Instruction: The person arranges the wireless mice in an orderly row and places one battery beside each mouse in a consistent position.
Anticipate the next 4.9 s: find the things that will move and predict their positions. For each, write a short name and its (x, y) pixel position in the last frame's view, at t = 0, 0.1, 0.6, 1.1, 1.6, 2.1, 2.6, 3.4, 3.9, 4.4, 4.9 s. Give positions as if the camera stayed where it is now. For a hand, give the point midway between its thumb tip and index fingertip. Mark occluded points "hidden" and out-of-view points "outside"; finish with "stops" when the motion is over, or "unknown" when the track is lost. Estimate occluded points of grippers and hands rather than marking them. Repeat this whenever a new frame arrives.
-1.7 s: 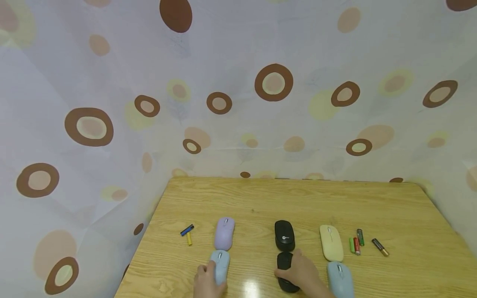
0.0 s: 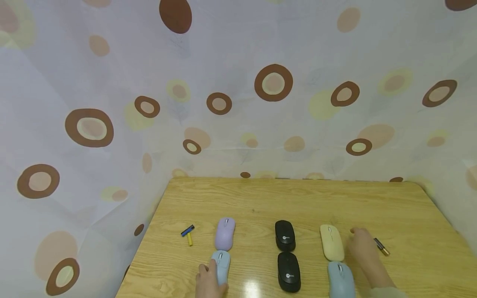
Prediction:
right hand: (352, 231) (353, 233) (356, 235) (352, 239) (352, 241) (350, 232) (346, 234) (347, 236) (348, 232) (364, 220) (369, 234)

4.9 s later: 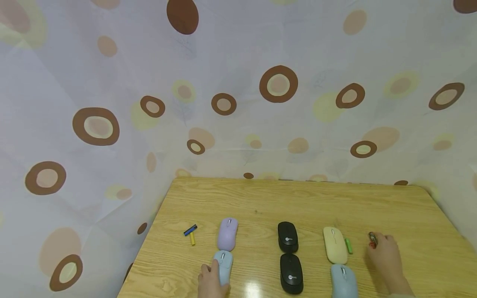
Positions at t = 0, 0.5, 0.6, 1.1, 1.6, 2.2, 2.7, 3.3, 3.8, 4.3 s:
red battery: (372, 245) (372, 246) (372, 246) (367, 238) (340, 220) (307, 227) (303, 235) stops
right hand: (373, 237) (372, 242) (372, 242) (367, 233) (341, 217) (311, 225) (307, 231) stops

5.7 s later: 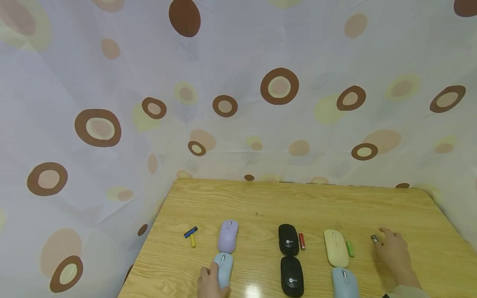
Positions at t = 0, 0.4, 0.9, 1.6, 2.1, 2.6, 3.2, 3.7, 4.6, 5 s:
dark green and silver battery: (376, 241) (376, 242) (374, 241) (372, 239) (370, 234) (351, 219) (297, 221) (266, 229) (249, 244) (246, 245)
right hand: (379, 231) (380, 235) (376, 236) (373, 235) (370, 228) (351, 215) (300, 216) (271, 223) (254, 238) (250, 238)

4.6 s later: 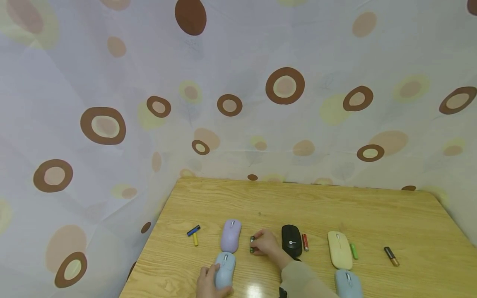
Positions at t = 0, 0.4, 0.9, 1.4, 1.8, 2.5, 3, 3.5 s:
right hand: (257, 238) (253, 238) (252, 238) (252, 238) (252, 238) (251, 237) (254, 231) (281, 213)

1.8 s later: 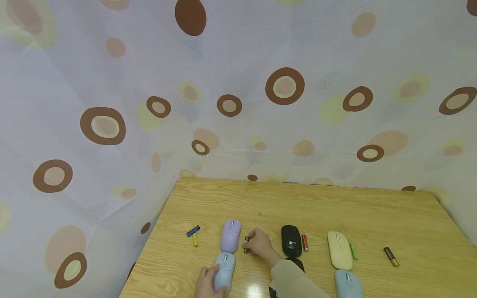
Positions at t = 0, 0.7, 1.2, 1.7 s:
right hand: (251, 238) (250, 238) (254, 231) (281, 214)

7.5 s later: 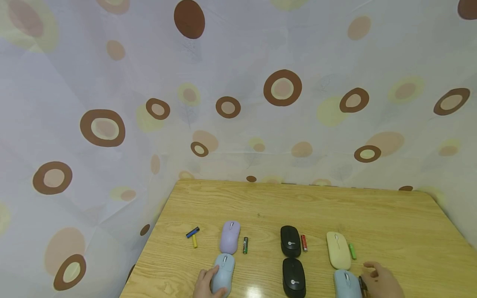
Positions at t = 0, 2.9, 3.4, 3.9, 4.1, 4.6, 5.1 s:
yellow battery: (195, 241) (194, 240) (196, 239) (198, 241) (200, 242) (211, 234) (246, 235)
left hand: (229, 271) (203, 239) (202, 240) (206, 242) (207, 243) (220, 235) (253, 233)
right hand: (362, 265) (341, 277) stops

